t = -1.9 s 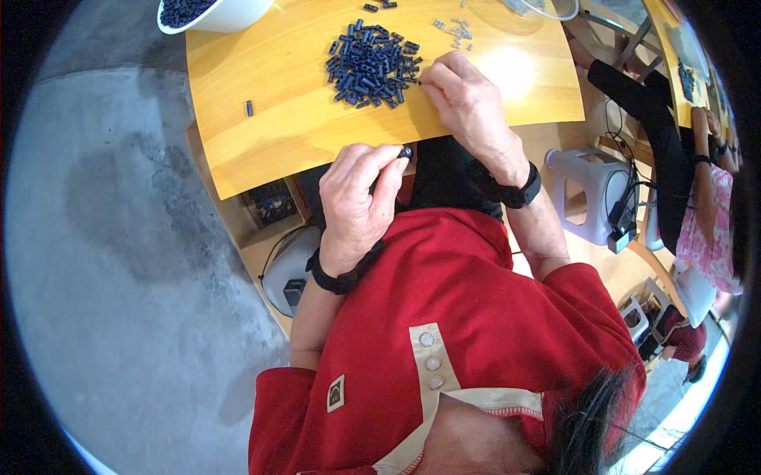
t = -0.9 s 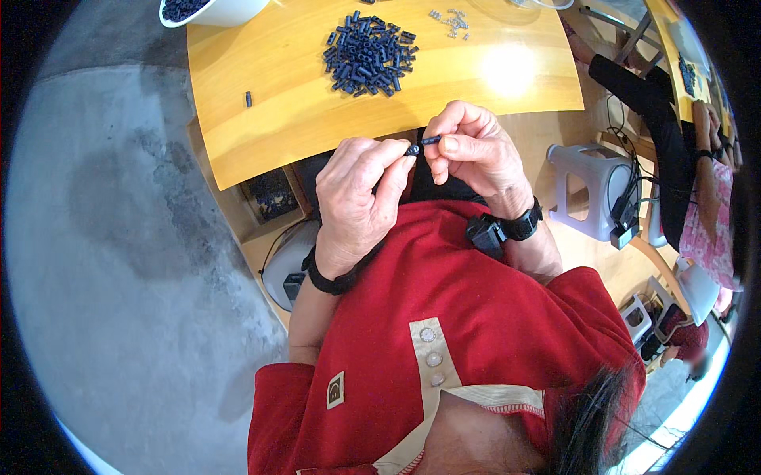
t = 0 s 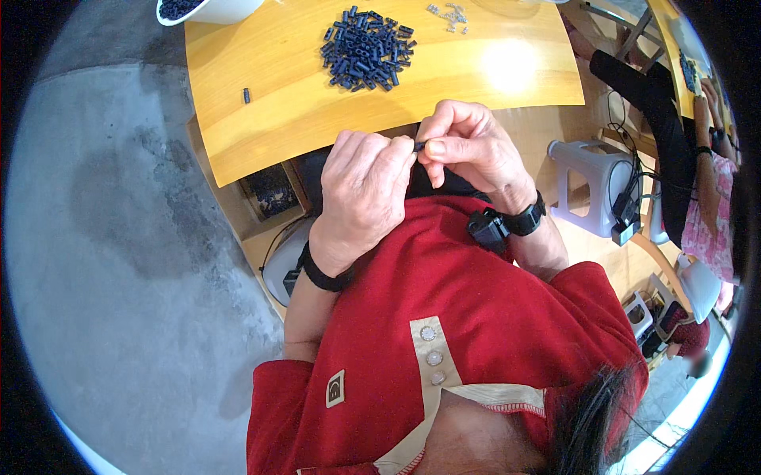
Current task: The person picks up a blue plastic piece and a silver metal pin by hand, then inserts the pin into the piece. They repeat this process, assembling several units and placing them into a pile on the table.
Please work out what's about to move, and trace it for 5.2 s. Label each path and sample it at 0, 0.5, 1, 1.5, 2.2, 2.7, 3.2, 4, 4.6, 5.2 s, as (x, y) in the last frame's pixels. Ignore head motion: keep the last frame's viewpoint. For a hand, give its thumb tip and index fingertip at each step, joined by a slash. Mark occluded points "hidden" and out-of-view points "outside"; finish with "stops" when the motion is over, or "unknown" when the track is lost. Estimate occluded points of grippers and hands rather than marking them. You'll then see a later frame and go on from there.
dark blue plastic sleeve: (415, 147) (425, 149) hidden hidden hidden (398, 153) (239, 105) stops
dark blue plastic sleeve: hidden hidden hidden hidden hidden hidden hidden (395, 78) (411, 127) (402, 132)
left hand: (405, 154)/(411, 142) (414, 156)/(424, 138) (414, 163)/(424, 142) (413, 168)/(414, 159) (410, 170)/(412, 157) (390, 157)/(390, 149) (242, 113)/(236, 111) (294, 120)/(287, 110) (402, 136)/(404, 116) (395, 138)/(393, 129)
right hand: (432, 140)/(428, 139) (450, 138)/(405, 151) (437, 155)/(422, 162) (422, 161)/(423, 164) (426, 159)/(418, 162) (410, 145)/(389, 156) (418, 97)/(422, 108) (400, 86)/(409, 81) (421, 125)/(416, 115) (410, 131)/(410, 129)

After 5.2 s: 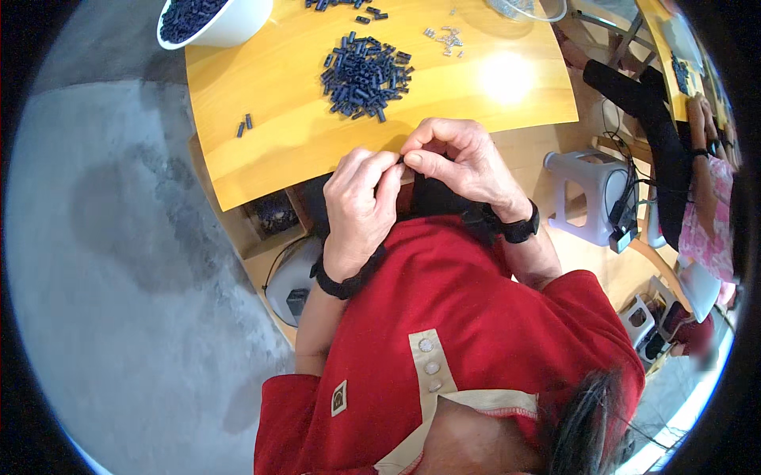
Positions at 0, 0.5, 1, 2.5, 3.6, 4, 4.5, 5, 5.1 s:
dark blue plastic sleeve: (401, 159) (398, 156) (395, 156) (386, 165) (404, 171) (406, 174) stops
small silver metal pin: hidden (454, 50) (427, 115) (393, 164) (407, 166) (408, 167) hidden hidden hidden
thin dark blue plastic insert: hidden hidden hidden (403, 90) (425, 153) (424, 163) (420, 169) (416, 174) (414, 171)
left hand: (394, 165)/(393, 156) (391, 164)/(387, 157) (390, 163)/(385, 155) (383, 173)/(380, 165) (394, 175)/(392, 166) (394, 177)/(393, 166) (398, 175)/(395, 167) (399, 181)/(406, 171) (400, 181)/(405, 171)
right hand: (409, 158)/(408, 156) (466, 59)/(465, 55) (440, 114)/(430, 113) (415, 97)/(415, 91) (444, 142)/(429, 152) (434, 156)/(423, 160) (429, 171)/(430, 168) (425, 175)/(428, 170) (420, 170)/(420, 168)

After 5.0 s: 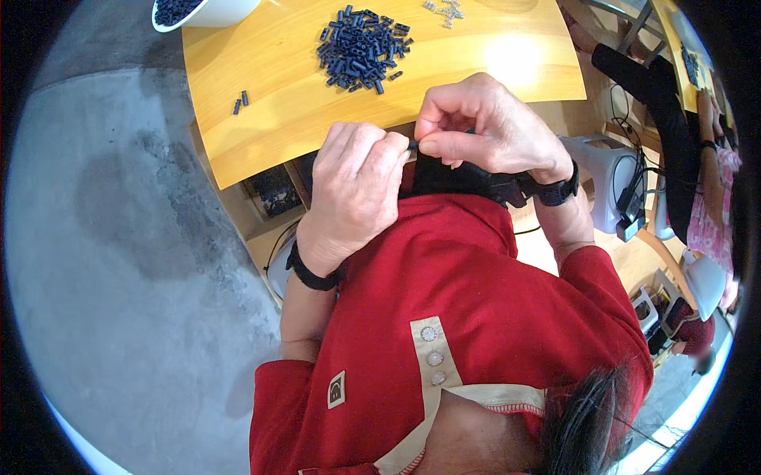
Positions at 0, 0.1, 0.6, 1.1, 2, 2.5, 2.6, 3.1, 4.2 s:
dark blue plastic sleeve: (411, 145) (407, 141) (420, 138) (332, 124) (250, 120) (236, 114) stops
thin dark blue plastic insert: (416, 145) (413, 141) (430, 138) hidden hidden hidden hidden hidden hidden
dark blue plastic sleeve: (378, 87) (378, 87) (378, 87) (378, 87) (378, 87) (378, 87) (378, 87) (378, 86) (372, 127)
left hand: (398, 152)/(404, 140) (399, 151)/(403, 140) (406, 146)/(412, 138) (407, 165)/(414, 152) (261, 124)/(255, 126) (269, 119)/(255, 120) (313, 117)/(299, 117) (387, 93)/(373, 98) (368, 141)/(366, 121)
right hand: (425, 145)/(429, 141) (420, 139)/(420, 138) (448, 124)/(400, 140) (424, 160)/(414, 160) (476, 320)/(470, 316) (476, 409)/(549, 470) (470, 412)/outside (480, 414)/outside (452, 269)/(450, 270)

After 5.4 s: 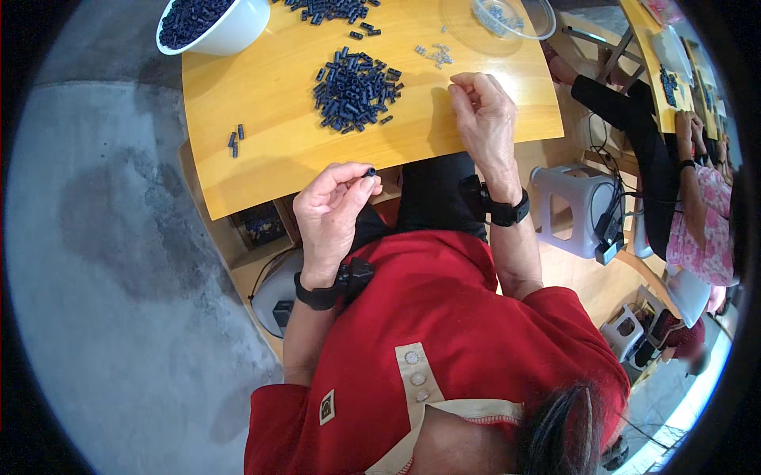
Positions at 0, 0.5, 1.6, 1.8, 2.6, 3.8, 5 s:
dark blue plastic sleeve: (370, 173) (368, 175) (383, 174) (383, 175) (394, 186) (383, 180) (385, 185)
small silver metal pin: hidden (459, 102) (411, 164) (402, 170) hidden (386, 178) (388, 184)
thin dark blue plastic insert: (385, 120) (385, 120) (385, 120) (385, 120) (385, 120) (407, 149) (398, 183)
left hand: (367, 181)/(366, 167) (368, 182)/(367, 169) (376, 184)/(377, 168) (376, 186)/(376, 169) (388, 195)/(388, 181) (375, 188)/(373, 176) (375, 196)/(376, 182)
right hand: (458, 88)/(459, 84) (466, 105)/(468, 101) (423, 160)/(415, 145) (414, 169)/(414, 142) (401, 181)/(405, 156) (409, 147)/(397, 135) (410, 186)/(405, 180)

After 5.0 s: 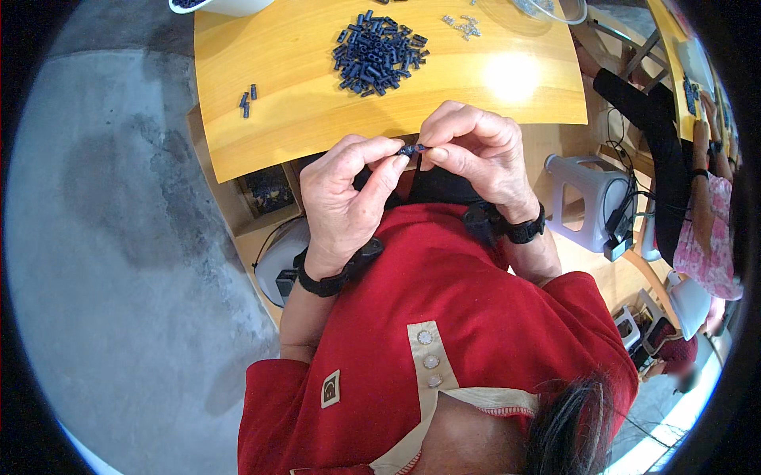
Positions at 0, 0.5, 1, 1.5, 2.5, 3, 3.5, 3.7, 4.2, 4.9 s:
dark blue plastic sleeve: (405, 151) (403, 153) (408, 155) (412, 151) (416, 157) (319, 127) (257, 113) (252, 115) (260, 112) (260, 112)
left hand: (394, 161)/(396, 146) (393, 159)/(394, 150) (397, 161)/(399, 152) (402, 158)/(403, 146) (407, 166)/(413, 148) (401, 164)/(401, 151) (263, 120)/(257, 117) (260, 121)/(252, 119) (266, 120)/(253, 113) (267, 118)/(255, 114)
right hand: (432, 153)/(428, 146) (431, 157)/(435, 151) (427, 162)/(430, 156) (440, 136)/(425, 135) (427, 161)/(391, 157) (410, 155)/(389, 156) (436, 86)/(442, 80) (467, 52)/(475, 34) (439, 54)/(445, 12) (448, 104)/(460, 52)

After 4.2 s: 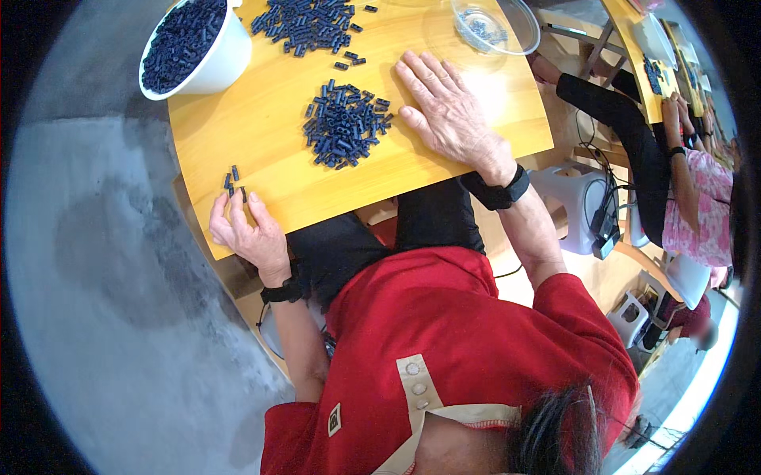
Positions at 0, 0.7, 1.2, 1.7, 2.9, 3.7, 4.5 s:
right hand: (404, 111)/(405, 66) (419, 160)/(423, 106) (414, 142)/(425, 89) (412, 159)/(414, 105) (542, 100)/(487, 78) (381, 188)/(380, 183) (379, 188)/(379, 183)

